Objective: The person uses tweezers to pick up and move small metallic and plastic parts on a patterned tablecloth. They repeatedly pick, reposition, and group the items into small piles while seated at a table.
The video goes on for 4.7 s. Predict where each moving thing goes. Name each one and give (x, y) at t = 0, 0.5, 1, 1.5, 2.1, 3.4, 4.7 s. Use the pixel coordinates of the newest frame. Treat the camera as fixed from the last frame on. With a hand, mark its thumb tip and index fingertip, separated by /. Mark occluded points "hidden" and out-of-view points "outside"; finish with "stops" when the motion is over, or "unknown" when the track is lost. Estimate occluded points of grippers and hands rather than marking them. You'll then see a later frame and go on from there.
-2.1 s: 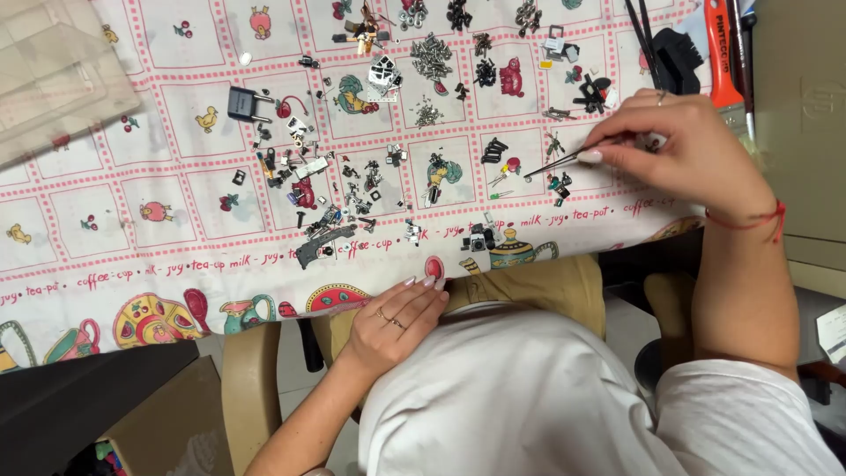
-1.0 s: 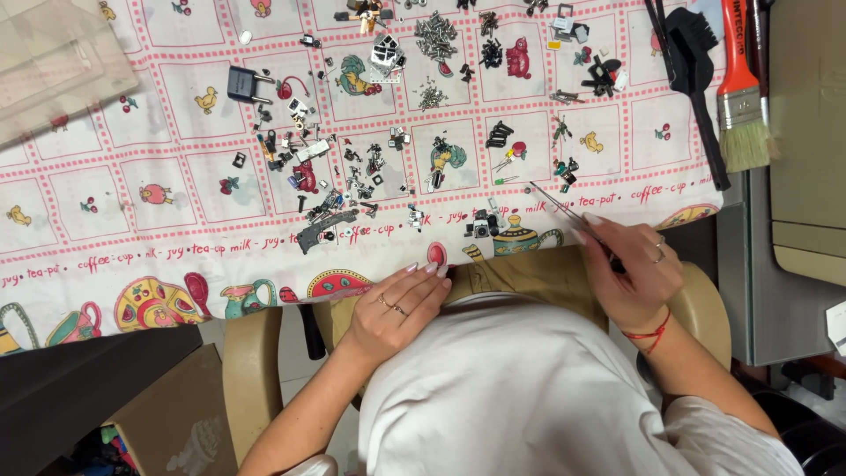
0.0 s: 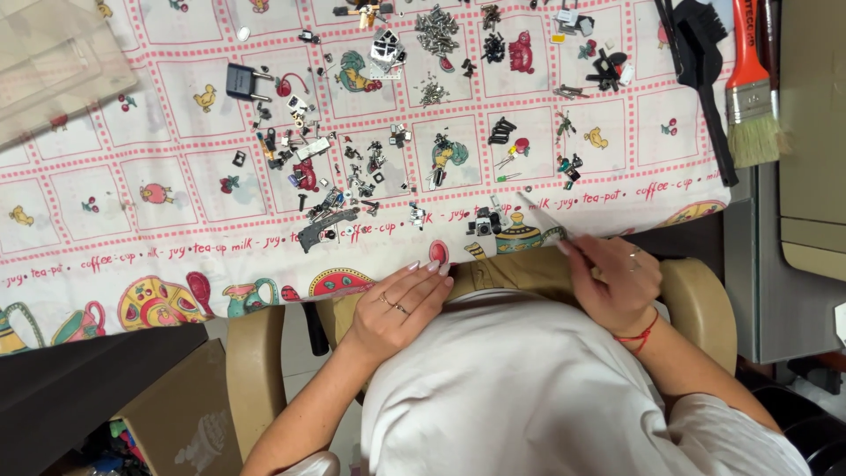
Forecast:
black tweezers: (558, 234) (589, 220) (613, 204) (573, 40) (535, 26) (539, 30) outside
small pile of black screws: (494, 48) (494, 48) (494, 48) (494, 48) (494, 48) (500, 72) (500, 80)
right hand: (568, 243)/(578, 239) (597, 228)/(601, 236) (615, 216)/(623, 203) (589, 39)/(584, 33) (549, 17)/(543, 8) (562, 6)/(548, 20) outside

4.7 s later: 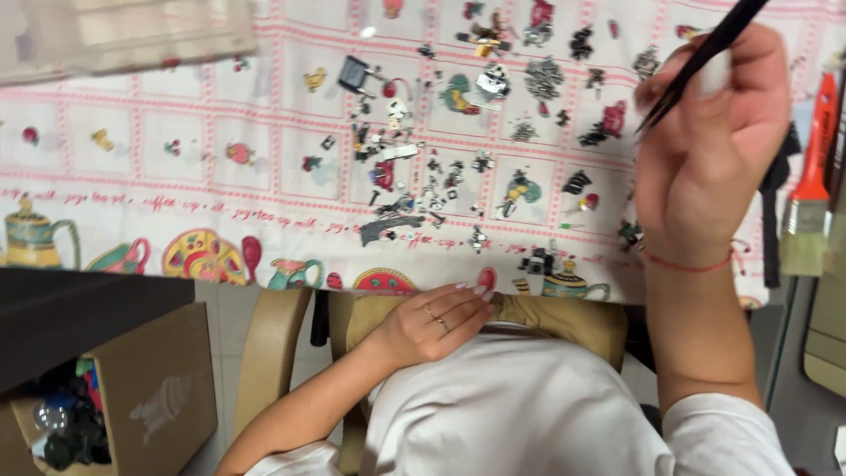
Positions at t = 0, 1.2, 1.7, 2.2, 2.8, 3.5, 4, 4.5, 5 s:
black tweezers: (703, 56) (476, 143) (494, 134) (706, 15) (715, 22) (707, 18) (658, 26) (671, 26) (671, 34)
right hand: (705, 69)/(719, 48) (463, 162)/(459, 153) (477, 149)/(475, 138) (670, 17)/(700, 10) (716, 10)/outside (696, 9)/outside (622, 39)/(645, 28) (644, 29)/(664, 20) (635, 46)/(662, 34)

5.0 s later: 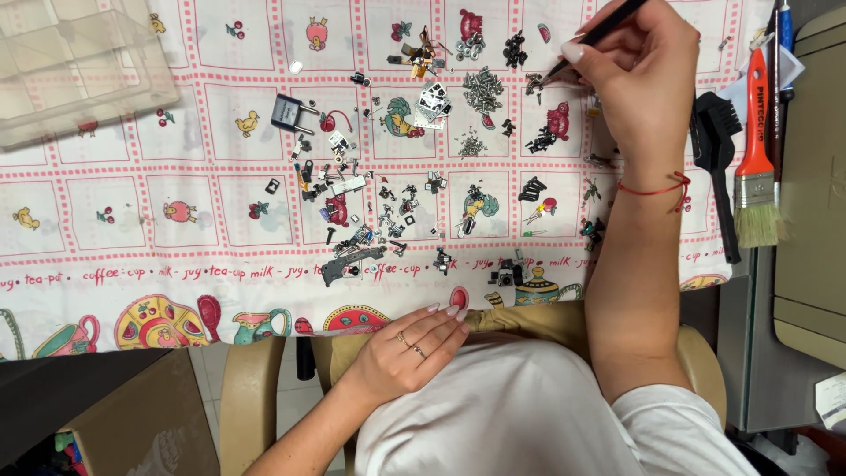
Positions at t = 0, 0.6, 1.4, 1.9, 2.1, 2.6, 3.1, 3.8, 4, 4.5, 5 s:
black tweezers: (598, 33) (575, 31) (442, 180) (416, 197) (412, 201) (419, 190) (598, 28) (607, 33) (597, 34) (548, 50) (648, 9)
left hand: (455, 334)/(464, 330) (451, 336)/(463, 328) (444, 343)/(452, 334) (445, 344)/(451, 336) (438, 344)/(448, 334) (443, 344)/(453, 335) (452, 337)/(464, 328) stops
right hand: (565, 47)/(589, 33) (533, 43)/(568, 22) (430, 201)/(424, 190) (399, 211)/(397, 204) (396, 213)/(395, 209) (400, 208)/(403, 203) (545, 41)/(576, 28) (576, 40)/(595, 34) (557, 44)/(582, 36) (508, 67)/(528, 54) (609, 4)/outside

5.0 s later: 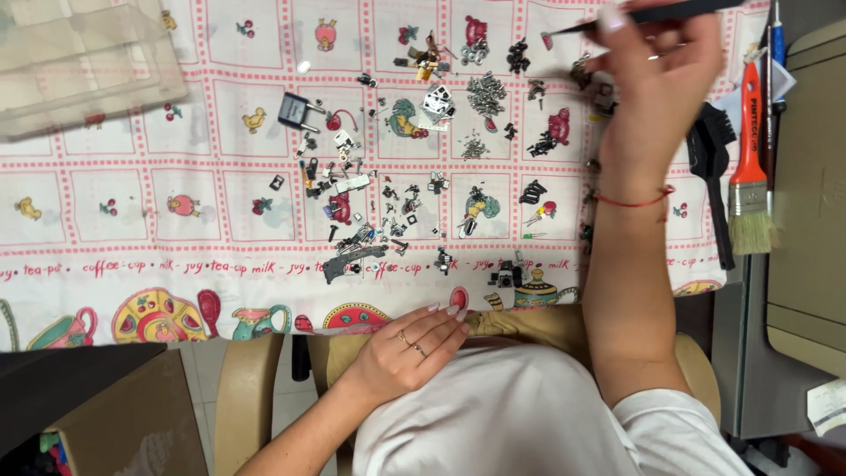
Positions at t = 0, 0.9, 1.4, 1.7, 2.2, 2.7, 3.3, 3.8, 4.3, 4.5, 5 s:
black tweezers: (648, 16) (416, 175) (405, 199) (406, 197) (434, 156) (515, 68) (574, 26) (584, 31) (566, 40) (566, 41) (563, 49)
left hand: (457, 335)/(463, 331) (443, 343)/(451, 334) (441, 347)/(447, 339) (443, 346)/(451, 337) (448, 344)/(455, 335) (449, 342)/(459, 332) stops
right hand: (611, 11)/(648, 3) (403, 197)/(403, 179) (390, 216)/(386, 208) (390, 213)/(391, 206) (406, 177)/(412, 160) (476, 84)/(493, 70) (537, 35)/(569, 19) (539, 41)/(566, 34) (530, 53)/(552, 46) (528, 55)/(549, 49) (523, 51)/(554, 47)

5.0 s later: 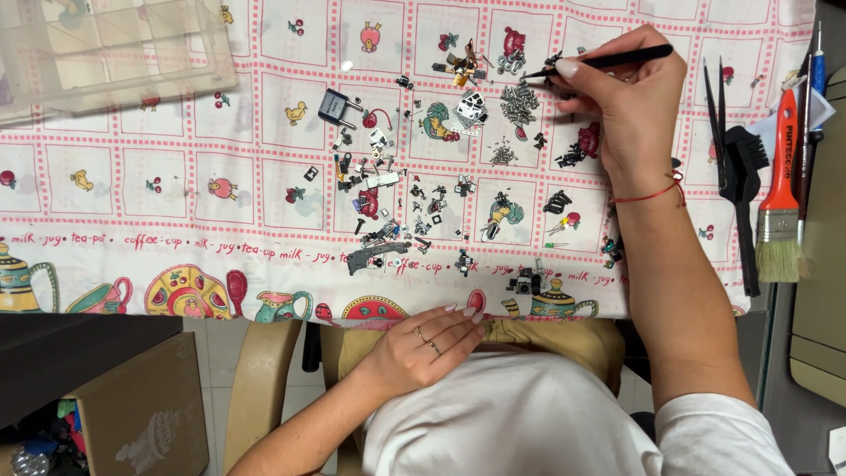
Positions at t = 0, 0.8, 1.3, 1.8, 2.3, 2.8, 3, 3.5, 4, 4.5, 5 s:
black tweezers: (601, 62) (721, 23) (658, 40) (637, 44) (613, 55) (604, 63) (594, 70) (618, 51) (534, 117) (468, 182) (473, 176)
right hand: (561, 63)/(593, 60) (691, 20)/(713, 17) (614, 49)/(652, 36) (589, 54)/(626, 45) (567, 66)/(597, 59) (558, 82)/(591, 64) (551, 89)/(583, 72) (572, 63)/(609, 50) (495, 137)/(518, 115) (447, 196)/(450, 184) (453, 188)/(457, 177)

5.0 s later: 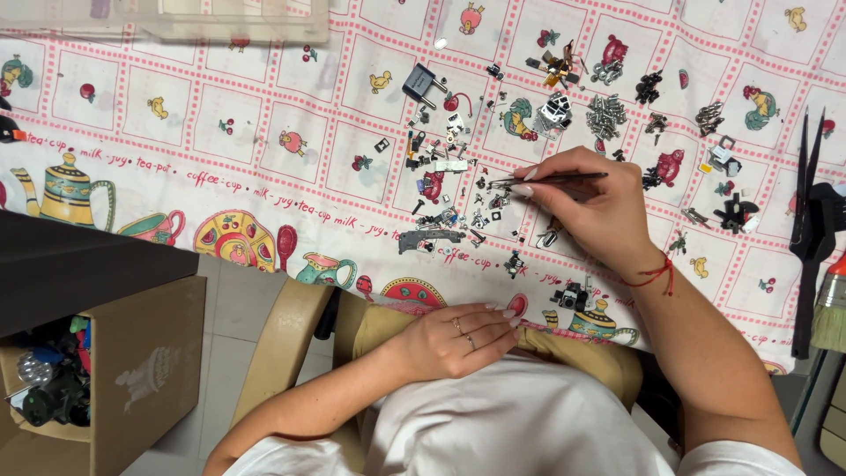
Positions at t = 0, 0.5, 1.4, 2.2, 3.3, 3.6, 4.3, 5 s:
black tweezers: (550, 180) (556, 174) (620, 140) (740, 93) (707, 114) (704, 112) (748, 131) (746, 130)
left hand: (509, 342)/(514, 337) (509, 342)/(516, 337) (515, 341)/(520, 337) (514, 342)/(520, 336) (514, 339)/(521, 338) (512, 339)/(521, 337) (516, 339)/(528, 338) (521, 343)/(532, 341)
right hand: (526, 187)/(533, 177) (533, 183)/(540, 171) (585, 149)/(606, 135) (689, 100)/(728, 91) (672, 134)/(693, 114) (670, 130)/(688, 112) (707, 158)/(719, 140) (709, 154)/(720, 136)

